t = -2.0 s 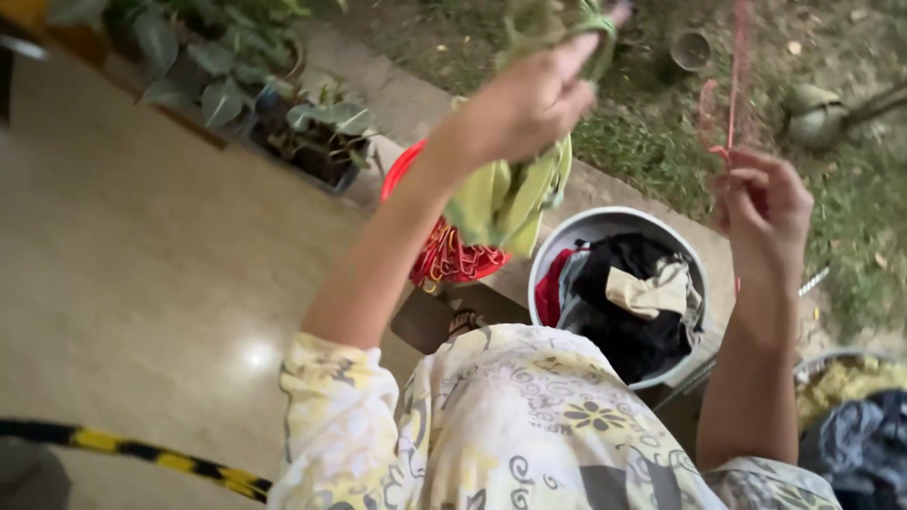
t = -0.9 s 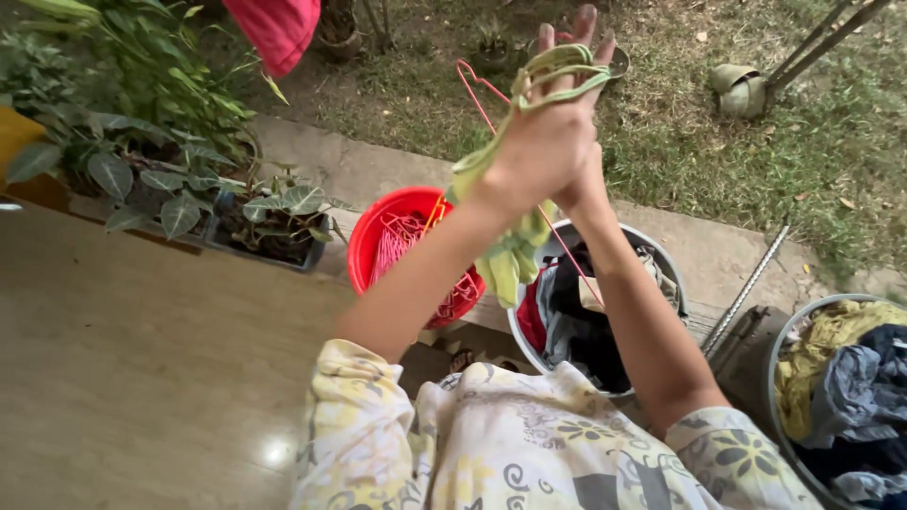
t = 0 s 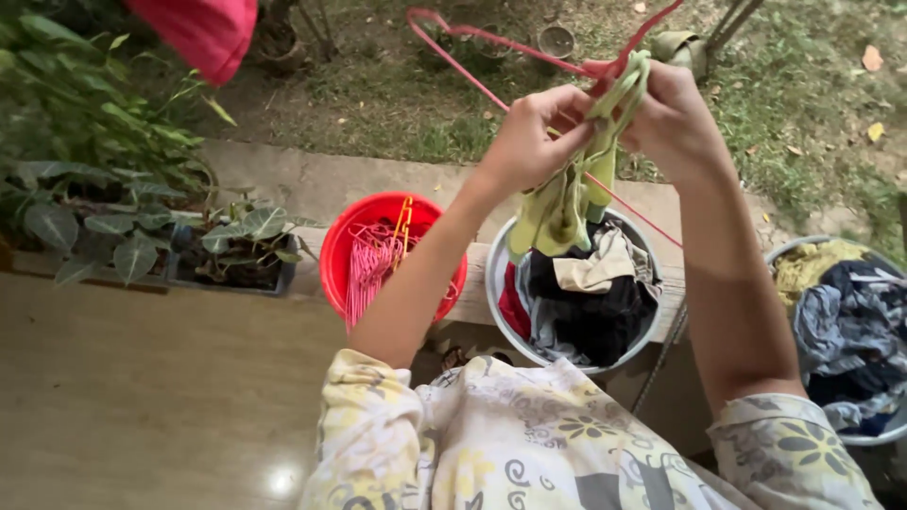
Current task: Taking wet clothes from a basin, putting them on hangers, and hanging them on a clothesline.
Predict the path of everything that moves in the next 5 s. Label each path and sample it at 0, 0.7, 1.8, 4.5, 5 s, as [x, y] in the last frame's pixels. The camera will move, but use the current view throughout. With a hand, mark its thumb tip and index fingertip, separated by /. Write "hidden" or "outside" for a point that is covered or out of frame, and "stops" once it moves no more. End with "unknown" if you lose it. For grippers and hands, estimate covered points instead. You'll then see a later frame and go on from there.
light green strappy top: [564, 191] [555, 214] [525, 178] [516, 162] [480, 52]
pink hanger: [567, 106] [588, 160] [605, 117] outside outside
left hand: [596, 120]/[597, 112] [632, 74]/[643, 44] unknown
right hand: [612, 81]/[590, 74] [669, 91]/[613, 125] [694, 92]/[674, 103] [803, 42]/[748, 28] outside

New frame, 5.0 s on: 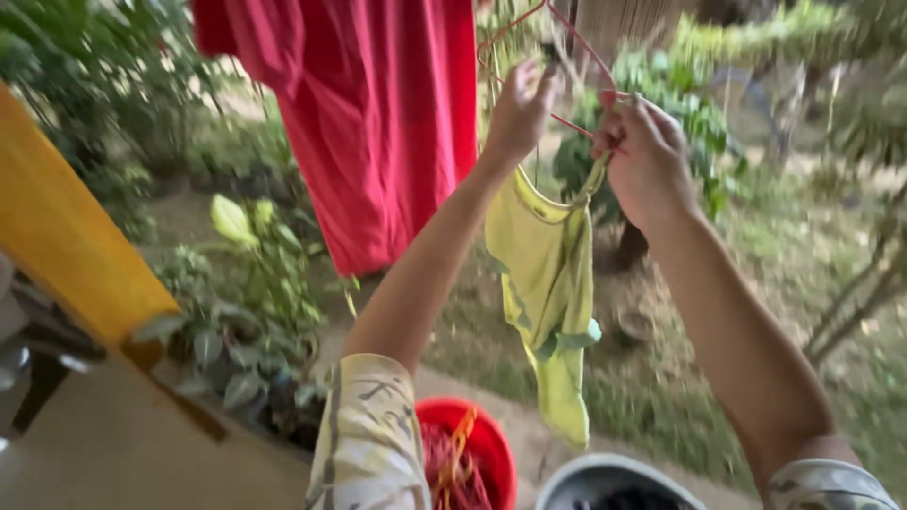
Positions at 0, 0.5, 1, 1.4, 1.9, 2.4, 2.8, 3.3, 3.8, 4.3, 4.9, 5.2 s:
light green strappy top: [546, 276] [484, 167] [460, 175] [487, 189] [439, 166] hidden hidden hidden hidden hidden hidden hidden
pink hanger: [556, 78] outside outside outside hidden hidden hidden hidden hidden hidden hidden hidden
pink hanger: hidden hidden hidden hidden hidden hidden hidden hidden [410, 419] outside outside outside
beige, grey and black garment: [648, 497] [648, 497] [648, 497] [648, 497] [648, 497] [648, 497] [648, 497] [648, 497] [648, 497] [648, 497] [662, 491] [691, 464]
left hand: [552, 72]/[532, 57] outside outside outside [449, 142]/[415, 126] [426, 305]/[406, 293] [423, 482]/[409, 471] outside [439, 476]/[435, 475] outside outside outside/[584, 498]
right hand: [630, 99]/[604, 99] outside outside outside [470, 93]/[483, 77] [597, 447]/[595, 436] outside outside [477, 461]/[473, 448] outside outside outside

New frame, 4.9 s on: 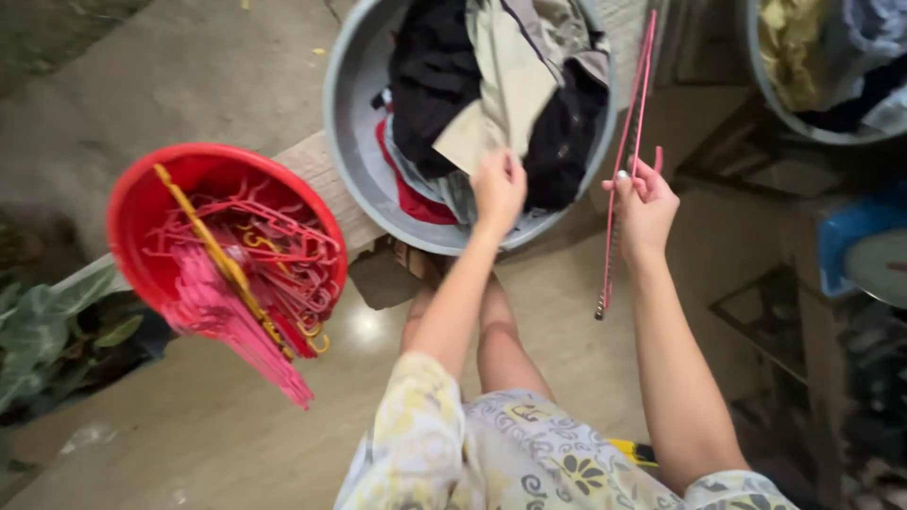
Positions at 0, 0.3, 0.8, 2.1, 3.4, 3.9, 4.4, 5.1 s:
pink hanger: [631, 156] [610, 153] [590, 134] [528, 164] outside outside outside outside
dark red T-shirt: [411, 191] [411, 191] [411, 191] [442, 242] [619, 405] [680, 445] [668, 393] [614, 281]
beige, grey and black garment: [503, 92] [525, 87] [525, 87] [525, 87] hidden hidden hidden hidden
left hand: [515, 162]/[511, 157] [447, 145]/[424, 142] [563, 186]/[549, 160] [586, 344]/[566, 326] outside [785, 486]/outside [610, 404]/[499, 402] [652, 194]/outside
right hand: [623, 174]/[628, 156] [615, 175]/[617, 161] [560, 161]/[585, 144] [549, 216]/[510, 197] outside outside outside outside

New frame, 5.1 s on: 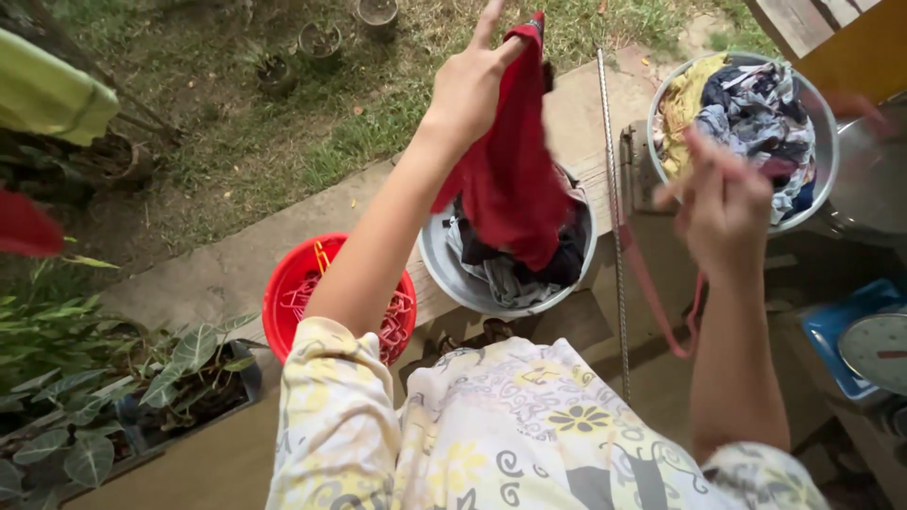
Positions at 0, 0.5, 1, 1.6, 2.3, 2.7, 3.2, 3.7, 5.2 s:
pink hanger: [666, 227] [585, 231] [594, 176] [590, 92] [591, 116] [614, 114] [601, 71] [585, 77] [569, 81]
dark red T-shirt: [510, 156] [532, 171] [563, 118] [567, 155] [576, 187] [559, 176] [561, 166] [539, 171] [554, 171]
left hand: [481, 77]/[519, 37] [544, 97]/[577, 86] [539, 131]/[524, 112] [515, 217]/[533, 159] [481, 96]/[461, 16] [431, 79]/[439, 71] [443, 88]/[454, 75] [413, 103]/[422, 83] [412, 89]/[419, 86]
right hand: [712, 149]/[682, 132] [578, 167]/[563, 153] [634, 100]/[614, 101] outside/[669, 5] [585, 50]/[563, 58] [620, 61]/[632, 86] [634, 9]/[634, 29] [626, 19]/[623, 41] [739, 123]/[733, 115]

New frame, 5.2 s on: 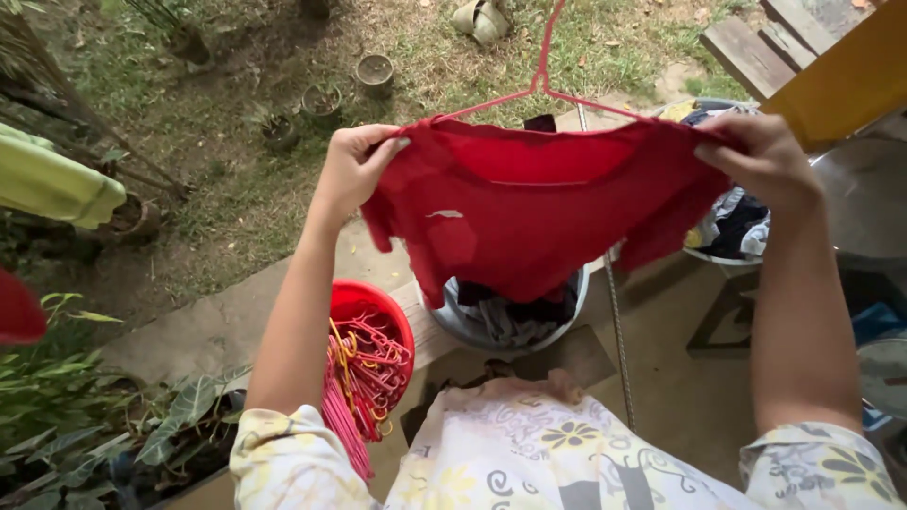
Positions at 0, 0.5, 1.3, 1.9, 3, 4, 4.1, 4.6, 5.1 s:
pink hanger: [541, 125] [528, 88] [516, 32] outside hidden hidden hidden hidden hidden
dark red T-shirt: [536, 205] [529, 196] [509, 163] [217, 60] outside [31, 71] [59, 108] [136, 243] hidden
beige, grey and black garment: hidden hidden [490, 274] [490, 274] [490, 274] [490, 274] [490, 274] [490, 274] [502, 217]
left hand: [400, 140]/[406, 137] [396, 72]/[378, 35] [280, 46]/[270, 35] outside outside [85, 129]/[49, 133] [139, 158]/[95, 151] [426, 324]/[418, 313] [459, 331]/[457, 328]
right hand: [703, 152]/[697, 145] [707, 141]/[705, 135] [715, 90]/[728, 81] outside unknown

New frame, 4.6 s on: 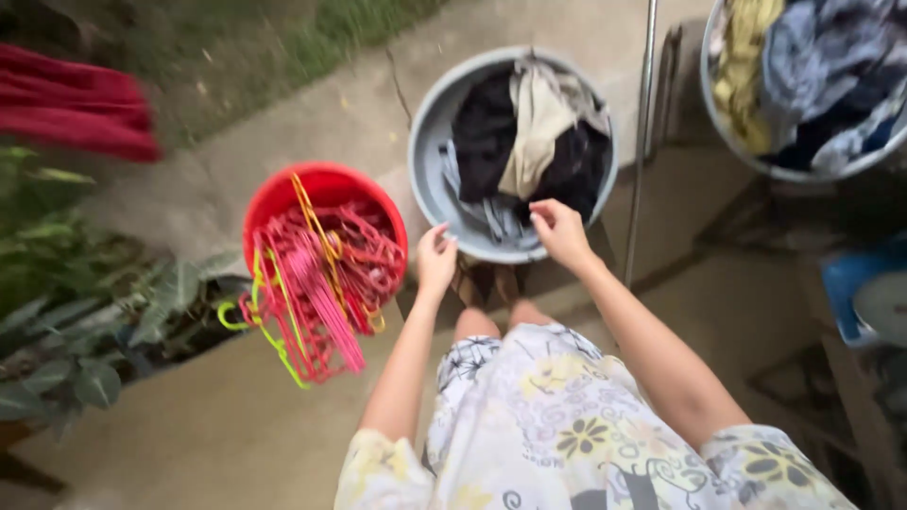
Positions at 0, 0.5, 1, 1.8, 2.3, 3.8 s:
beige, grey and black garment: [539, 125] [564, 129] [500, 150] [490, 166] stops
black garment: [485, 130] [485, 130] [485, 130] [600, 167] [649, 149] [494, 190]
bunch of lime green and red hangers: [281, 323] [281, 323] [281, 323] [281, 323] [281, 323] [307, 314]
left hand: [453, 243]/[443, 227] [479, 240]/[475, 234] [478, 198]/[487, 200] [491, 208]/[447, 217] [559, 163]/[551, 143] [324, 369]/[294, 386]
right hand: [533, 219]/[532, 209] [560, 185]/[611, 160] [496, 221]/[500, 199] [608, 202]/[627, 182] [692, 176]/[717, 137] [345, 333]/[363, 321]

